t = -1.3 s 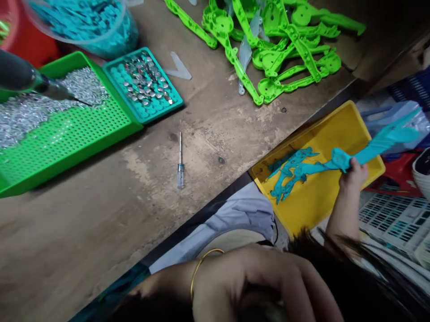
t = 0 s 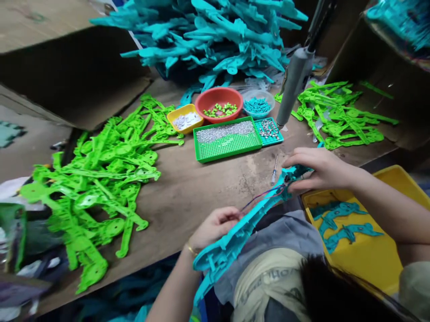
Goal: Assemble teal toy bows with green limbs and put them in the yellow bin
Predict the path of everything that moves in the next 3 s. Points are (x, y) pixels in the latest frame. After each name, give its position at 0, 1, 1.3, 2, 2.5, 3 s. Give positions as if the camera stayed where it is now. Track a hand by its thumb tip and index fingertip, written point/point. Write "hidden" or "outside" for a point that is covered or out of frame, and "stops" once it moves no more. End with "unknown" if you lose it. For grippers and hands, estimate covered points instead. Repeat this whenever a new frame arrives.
teal toy bow body: (277, 193) (252, 180) (260, 174) stops
thin red and blue LED wires: hidden (205, 176) (220, 165) (257, 163) stops
right hand: (289, 191)/(282, 170) (247, 176)/(242, 171) (269, 159)/(264, 158) (284, 158)/(281, 155) (283, 160)/(278, 160) (284, 162)/(278, 159)

